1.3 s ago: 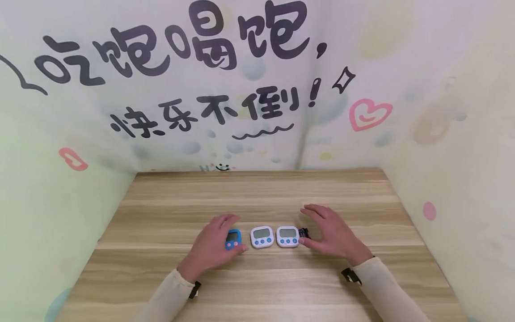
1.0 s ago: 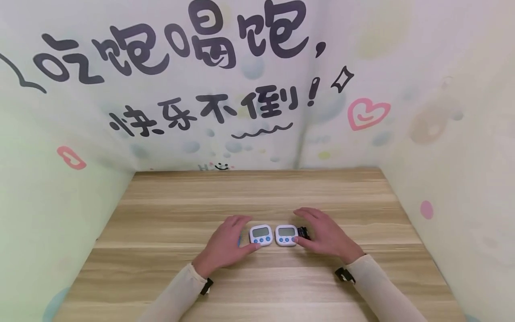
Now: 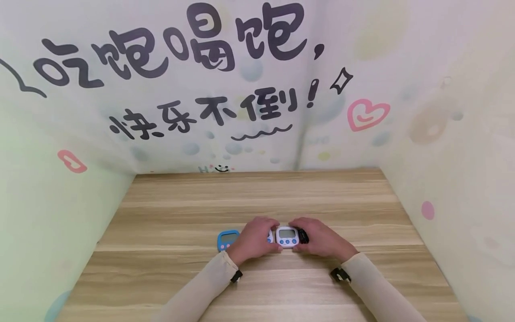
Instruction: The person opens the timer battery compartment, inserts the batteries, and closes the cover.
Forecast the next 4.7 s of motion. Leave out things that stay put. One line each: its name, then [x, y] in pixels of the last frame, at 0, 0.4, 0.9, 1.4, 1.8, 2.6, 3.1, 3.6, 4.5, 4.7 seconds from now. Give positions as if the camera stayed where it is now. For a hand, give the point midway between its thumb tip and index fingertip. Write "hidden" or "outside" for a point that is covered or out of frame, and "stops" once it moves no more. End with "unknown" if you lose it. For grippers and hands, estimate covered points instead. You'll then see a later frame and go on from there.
white digital timer: [287, 236] [287, 236] [286, 234] [282, 232] [276, 229] [270, 230] stops
left hand: [280, 236] [281, 237] [280, 234] [276, 231] [270, 230] [263, 229] stops
right hand: [290, 236] [290, 236] [289, 235] [285, 232] [280, 230] [274, 227] stops

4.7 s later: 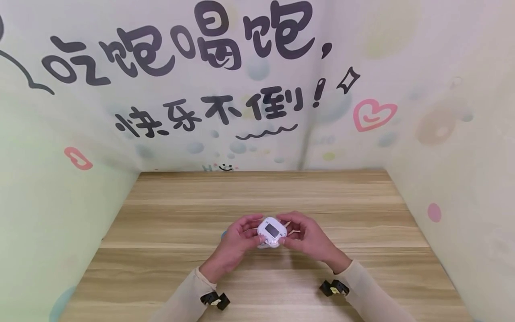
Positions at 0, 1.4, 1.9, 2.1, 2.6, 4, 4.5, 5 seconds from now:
white battery cover: [278, 227] [284, 238] [284, 237] [284, 235] [288, 237] [294, 266] stops
right hand: [276, 229] [276, 232] [275, 233] [275, 231] [282, 233] [289, 260] [299, 238] [308, 231]

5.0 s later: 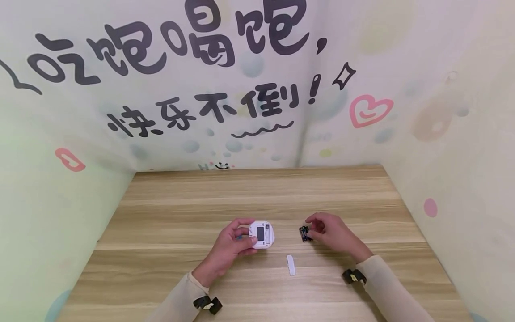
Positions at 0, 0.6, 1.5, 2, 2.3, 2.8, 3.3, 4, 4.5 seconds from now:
white digital timer: [262, 234] [261, 236] [261, 237] [263, 238] [265, 238] [268, 239] [268, 239] [271, 245] [274, 250]
black battery: [308, 233] [310, 233] [303, 225] [294, 226] [285, 231] [276, 242] [275, 242] [279, 244] [282, 247]
left hand: [255, 232] [255, 232] [255, 234] [258, 234] [259, 234] [263, 234] [262, 234] [266, 240] [269, 243]
right hand: [305, 230] [305, 235] [301, 228] [291, 228] [282, 233] [273, 242] [273, 244] [274, 245] [278, 248]

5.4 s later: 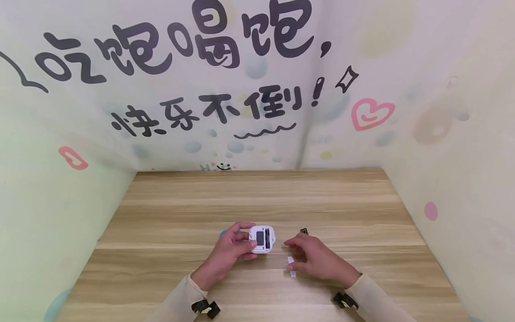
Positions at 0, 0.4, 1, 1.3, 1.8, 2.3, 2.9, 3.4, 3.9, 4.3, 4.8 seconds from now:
white digital timer: [262, 239] [262, 239] [263, 241] [264, 241] [267, 244] [272, 246] [276, 247] [277, 247] [274, 239] [274, 241] [274, 232]
white battery cover: [291, 266] [292, 265] [293, 264] [294, 260] [293, 248] [284, 246] [284, 247] [285, 247] [282, 239] [282, 241] hidden
black battery: [267, 239] [267, 239] [268, 241] [270, 241] [274, 244] [278, 246] hidden hidden hidden hidden hidden
left hand: [255, 235] [255, 236] [257, 237] [258, 238] [261, 239] [266, 241] [270, 241] [271, 241] [269, 235] [268, 236] [267, 231]
right hand: [284, 257] [288, 266] [289, 267] [290, 260] [288, 245] [280, 241] [280, 242] [281, 244] [282, 240] [281, 239] [282, 236]

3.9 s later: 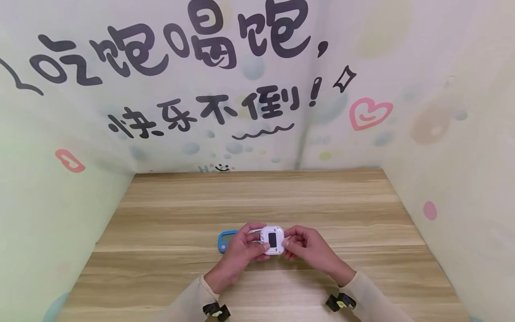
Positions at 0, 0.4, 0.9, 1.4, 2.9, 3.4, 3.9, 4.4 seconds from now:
white digital timer: [273, 241] [272, 242] [272, 233] [271, 233] [288, 232] [289, 233] stops
left hand: [267, 236] [266, 237] [266, 232] [267, 231] [283, 234] [283, 236] [273, 230] [261, 236]
right hand: [281, 241] [279, 240] [280, 237] [279, 234] [289, 232] [290, 233] [283, 229] [268, 232]

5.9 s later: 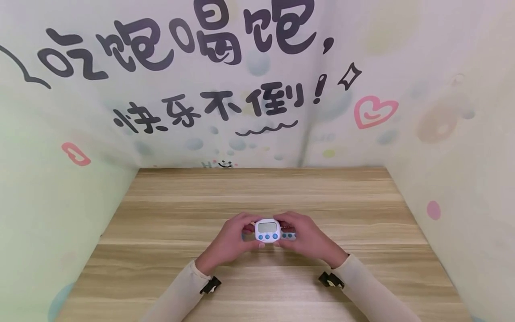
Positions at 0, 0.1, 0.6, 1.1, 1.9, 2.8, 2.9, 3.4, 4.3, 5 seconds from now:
white battery cover: hidden hidden hidden hidden [272, 235] [278, 228] [278, 228] [282, 237] [284, 240] [289, 235]
right hand: [272, 231] [273, 230] [275, 227] [279, 227] [278, 227] [277, 226] [277, 225] [278, 233] [276, 241] [283, 232]

